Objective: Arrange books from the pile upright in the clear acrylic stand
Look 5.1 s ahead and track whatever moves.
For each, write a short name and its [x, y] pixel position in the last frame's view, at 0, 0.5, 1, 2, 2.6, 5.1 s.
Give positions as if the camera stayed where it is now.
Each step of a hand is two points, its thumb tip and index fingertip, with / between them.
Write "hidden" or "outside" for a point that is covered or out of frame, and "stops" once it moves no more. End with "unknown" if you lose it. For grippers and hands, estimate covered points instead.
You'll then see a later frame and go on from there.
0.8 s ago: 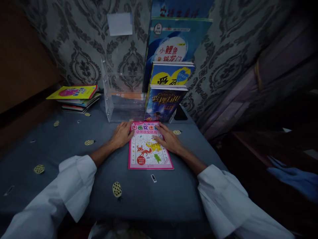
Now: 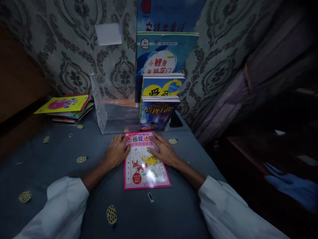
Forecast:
pink picture book with fox and tiger cover: [146, 161] [145, 161] [144, 161] [141, 162] [137, 170] [107, 46]
left hand: [128, 144]/[129, 139] [129, 143]/[131, 138] [136, 144]/[137, 137] [133, 149]/[131, 138] [126, 143]/[127, 147] [88, 36]/[87, 23]
right hand: [147, 148]/[148, 137] [148, 144]/[148, 134] [147, 145]/[148, 134] [147, 174]/[147, 155] [146, 179]/[147, 156] outside

